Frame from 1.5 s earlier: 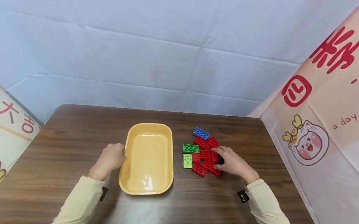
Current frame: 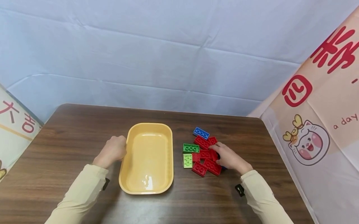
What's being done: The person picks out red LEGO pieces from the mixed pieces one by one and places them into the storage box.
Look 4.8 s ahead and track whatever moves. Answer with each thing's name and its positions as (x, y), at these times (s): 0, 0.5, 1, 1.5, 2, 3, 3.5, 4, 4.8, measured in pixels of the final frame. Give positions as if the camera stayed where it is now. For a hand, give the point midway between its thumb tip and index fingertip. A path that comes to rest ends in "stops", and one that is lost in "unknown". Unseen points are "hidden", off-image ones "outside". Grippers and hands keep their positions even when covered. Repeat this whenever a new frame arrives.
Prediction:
small red curved LEGO brick: (214, 155) (214, 155) (215, 154) (216, 150) (212, 145) (193, 135) (179, 135) (170, 136) (162, 145)
right hand: (216, 156) (216, 157) (218, 156) (219, 152) (216, 146) (197, 136) (183, 136) (173, 136) (167, 138)

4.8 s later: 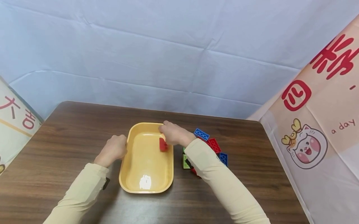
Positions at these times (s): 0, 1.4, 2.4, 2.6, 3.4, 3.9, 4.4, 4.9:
red rectangular LEGO brick: (214, 146) (214, 146) (214, 146) (214, 146) (214, 143) (214, 143) (214, 140) (209, 135)
right hand: (168, 138) (192, 136) (217, 141) (217, 142) (215, 145) (215, 145) (217, 142) (211, 137)

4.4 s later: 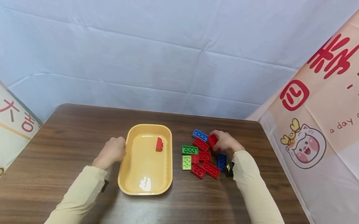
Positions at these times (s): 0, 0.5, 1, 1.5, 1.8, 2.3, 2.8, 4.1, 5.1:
red rectangular LEGO brick: (213, 141) (207, 135) (192, 131) (175, 129) (166, 132) (151, 140) (148, 146) (152, 154) (152, 154)
right hand: (216, 142) (210, 138) (195, 133) (179, 132) (170, 135) (156, 142) (153, 147) (165, 141) (188, 140)

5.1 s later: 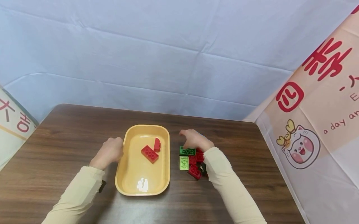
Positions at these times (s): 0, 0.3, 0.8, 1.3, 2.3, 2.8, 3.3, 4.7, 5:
red rectangular LEGO brick: hidden hidden (196, 143) (196, 144) (195, 143) (195, 144) (196, 143) (197, 130) (196, 130)
right hand: (185, 141) (193, 141) (200, 144) (200, 144) (199, 146) (199, 146) (199, 145) (200, 132) (200, 132)

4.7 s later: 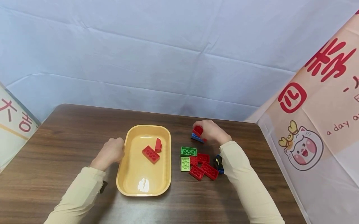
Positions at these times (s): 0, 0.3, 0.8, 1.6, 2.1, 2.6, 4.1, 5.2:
red rectangular LEGO brick: (198, 131) (198, 130) (193, 129) (174, 134) (162, 136) (154, 143) (154, 153) (154, 153)
right hand: (202, 133) (201, 132) (196, 131) (177, 136) (165, 138) (159, 145) (156, 148) (174, 143)

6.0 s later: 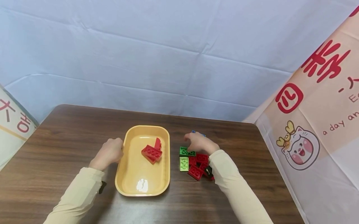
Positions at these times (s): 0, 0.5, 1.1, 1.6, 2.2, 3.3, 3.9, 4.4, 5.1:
small red LEGO brick: (202, 159) (202, 159) (202, 160) (199, 157) (199, 157) (199, 156) (199, 154) (200, 151) (196, 143)
right hand: (190, 145) (196, 146) (200, 153) (201, 157) (201, 157) (201, 157) (203, 156) (203, 152) (199, 145)

